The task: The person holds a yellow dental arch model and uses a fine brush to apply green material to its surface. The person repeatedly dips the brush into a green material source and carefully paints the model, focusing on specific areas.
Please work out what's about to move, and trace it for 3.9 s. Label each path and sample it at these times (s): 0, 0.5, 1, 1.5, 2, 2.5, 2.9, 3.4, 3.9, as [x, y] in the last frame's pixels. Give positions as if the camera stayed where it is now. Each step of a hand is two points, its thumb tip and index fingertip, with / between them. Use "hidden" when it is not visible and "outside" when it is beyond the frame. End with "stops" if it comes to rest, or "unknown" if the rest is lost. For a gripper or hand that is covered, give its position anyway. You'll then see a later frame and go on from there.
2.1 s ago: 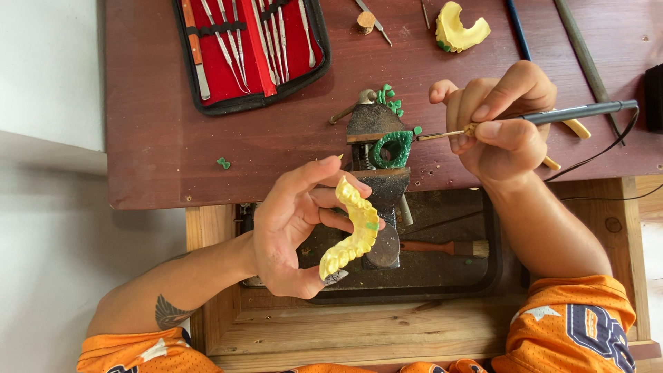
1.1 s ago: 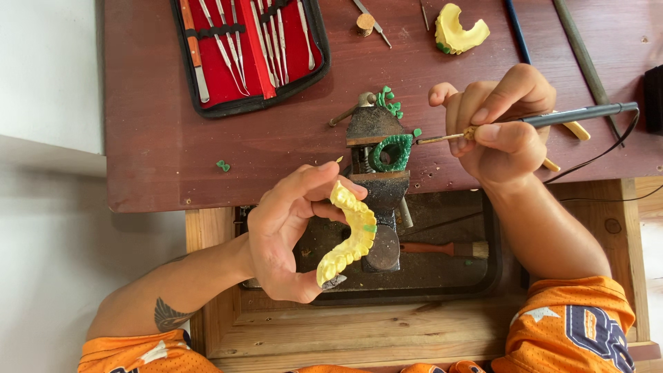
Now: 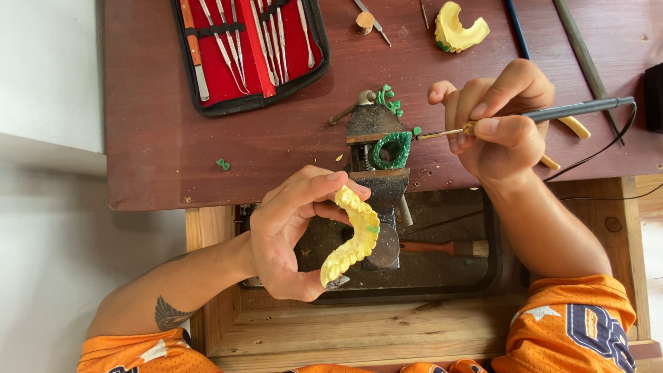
yellow dental arch model: [366, 233] [365, 233] [365, 232] [366, 232] [366, 239] [371, 242] [372, 240] [372, 239] [375, 247]
corded wax pen with brass tip: [528, 117] [530, 118] [531, 118] [532, 118] [516, 216] [504, 215] [500, 218] [499, 215] [530, 147]
left hand: [338, 271]/[339, 177] [336, 273]/[340, 178] [337, 271]/[340, 178] [337, 269]/[340, 178] [348, 276]/[347, 203] [373, 278]/[348, 216] [376, 279]/[346, 214] [370, 282]/[341, 236] [364, 288]/[354, 241]
right hand: [478, 126]/[488, 117] [478, 126]/[489, 117] [478, 127]/[489, 118] [483, 128]/[494, 119] [455, 230]/[463, 221] [443, 226]/[456, 221] [433, 225]/[452, 224] [435, 223]/[453, 222] [488, 154]/[500, 144]

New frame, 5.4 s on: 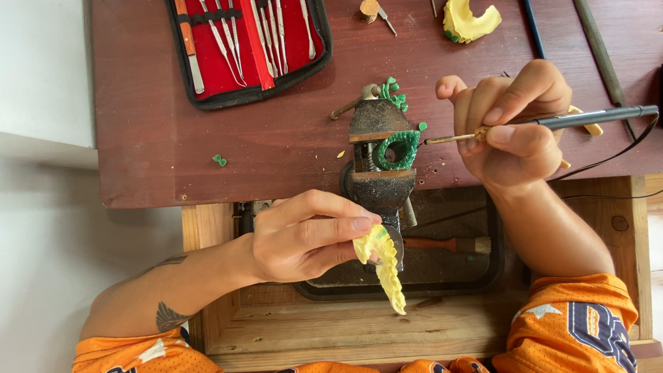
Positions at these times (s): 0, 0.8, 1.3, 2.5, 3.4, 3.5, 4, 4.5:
yellow dental arch model: [385, 255] [386, 255] [386, 256] [391, 244] stops
corded wax pen with brass tip: [544, 123] [545, 123] [547, 123] [523, 218] [513, 219] stops
left hand: [362, 251]/[364, 221] [359, 251]/[363, 229] [360, 248]/[362, 230] [374, 256]/[355, 246] stops
right hand: [492, 132]/[504, 122] [492, 133]/[503, 121] [492, 132]/[504, 123] [451, 227]/[463, 219] [439, 227]/[454, 225] stops

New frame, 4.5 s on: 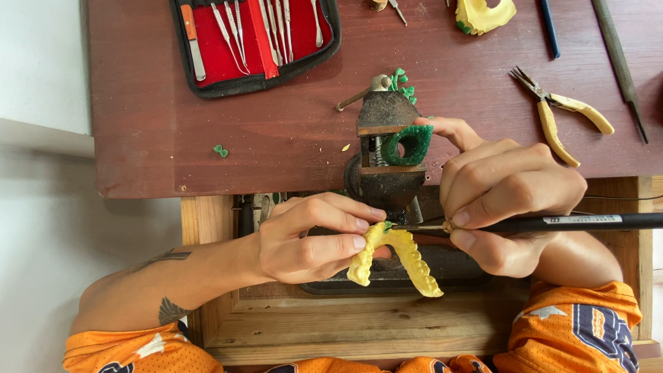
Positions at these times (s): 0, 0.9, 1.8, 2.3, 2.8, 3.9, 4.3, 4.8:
left hand: [383, 254]/[362, 243] [384, 254]/[363, 243] [383, 255]/[363, 243] [383, 253]/[363, 242] [383, 254]/[363, 243] [378, 254]/[361, 238] [368, 248]/[366, 228] [372, 250]/[367, 228]
right hand: [453, 229]/[468, 227] [453, 229]/[469, 228] [453, 228]/[469, 229] [452, 226]/[467, 227] [452, 227]/[467, 227] [459, 216]/[474, 213] [453, 213]/[472, 215] [448, 213]/[471, 219]

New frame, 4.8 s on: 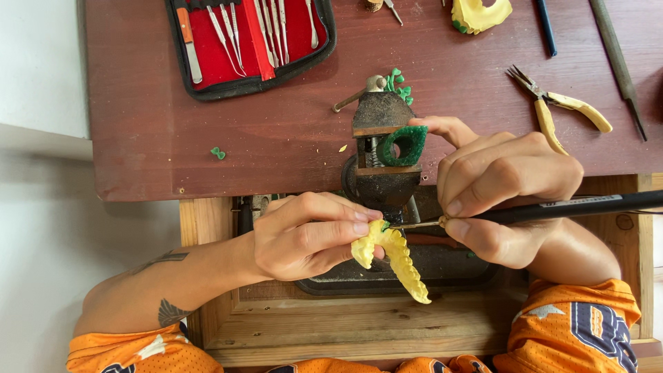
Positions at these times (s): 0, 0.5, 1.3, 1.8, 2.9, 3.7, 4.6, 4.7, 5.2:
yellow dental arch model: [394, 246] [394, 246] [394, 246] [394, 247] [393, 249] [380, 251] [374, 257] stops
corded wax pen with brass tip: [526, 212] [527, 213] [529, 212] [530, 212] [549, 197] [563, 127] stops
left hand: [368, 251]/[362, 229] [374, 251]/[362, 231] [374, 252]/[362, 231] [372, 252]/[362, 230] [372, 251]/[362, 225] [358, 242]/[342, 233] [357, 246]/[371, 247] [350, 247]/[370, 248] [374, 267]/[372, 250]
right hand: [443, 213]/[466, 219] [443, 213]/[467, 219] [443, 211]/[468, 219] [445, 211]/[466, 218] [471, 206]/[482, 200] [507, 142]/[522, 121] [501, 142]/[517, 124] stops

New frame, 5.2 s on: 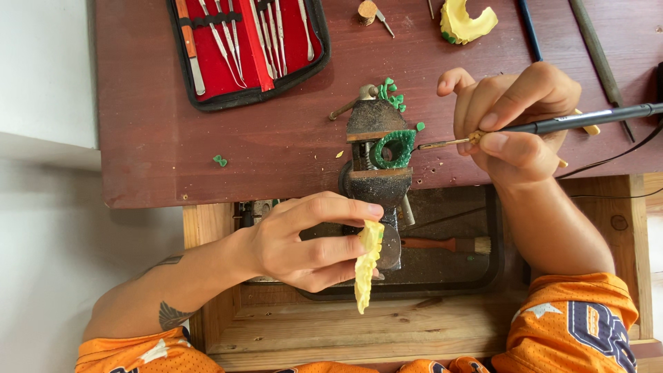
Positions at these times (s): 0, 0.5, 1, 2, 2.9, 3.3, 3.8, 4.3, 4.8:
yellow dental arch model: [368, 255] [371, 257] [372, 254] [368, 254] [368, 247] [364, 246] [366, 241] stops
corded wax pen with brass tip: [542, 126] [541, 127] [540, 125] [542, 125] [551, 121] [547, 121] [521, 216] [504, 213] [501, 213]
left hand: [369, 264]/[366, 246] [374, 264]/[371, 242] [376, 266]/[373, 239] [367, 262]/[359, 244] [363, 261]/[332, 230] [361, 261]/[345, 220] [369, 261]/[339, 206] stops
right hand: [485, 141]/[498, 125] [485, 141]/[498, 125] [484, 139]/[497, 122] [483, 136]/[499, 122] [483, 132]/[497, 121] [479, 131]/[498, 121] [449, 227]/[460, 220] [428, 217]/[450, 217] [427, 216]/[449, 219]

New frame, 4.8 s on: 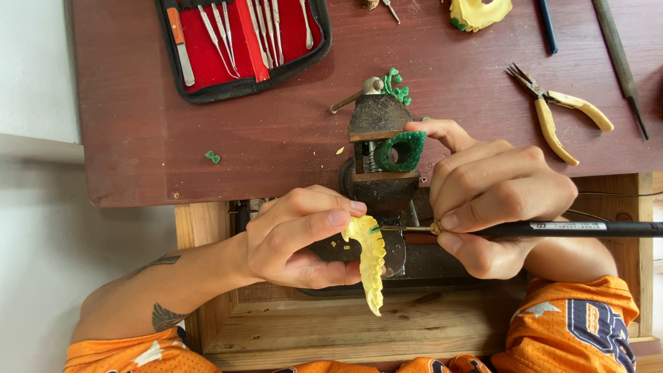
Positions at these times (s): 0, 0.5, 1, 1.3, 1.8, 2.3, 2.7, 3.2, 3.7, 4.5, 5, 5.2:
yellow dental arch model: [373, 248] [372, 248] [372, 249] [372, 248] [372, 248] [372, 248] [372, 249] [373, 249] [373, 250] [379, 251] [389, 242] [389, 242]
corded wax pen with brass tip: [520, 228] [520, 228] [520, 230] [525, 229] [523, 228] [523, 227] [531, 219] [523, 224] [523, 230] [539, 217] [521, 224] [518, 226]
left hand: [369, 268]/[340, 215] [370, 268]/[340, 216] [370, 267]/[340, 218] [370, 267]/[340, 218] [371, 265]/[341, 219] [370, 268]/[339, 219] [367, 269]/[341, 232] [372, 266]/[341, 236] [368, 267]/[335, 232] [369, 261]/[336, 240] [372, 246]/[352, 265] [375, 247]/[353, 265]
right hand: [437, 229]/[461, 232] [436, 227]/[460, 230] [436, 228]/[460, 231] [440, 229]/[463, 230] [436, 227]/[462, 231] [438, 226]/[460, 229] [453, 225]/[463, 220] [444, 227]/[458, 226] [444, 233]/[461, 229] [463, 228]/[475, 220] [446, 232]/[463, 227] [440, 232]/[460, 229]

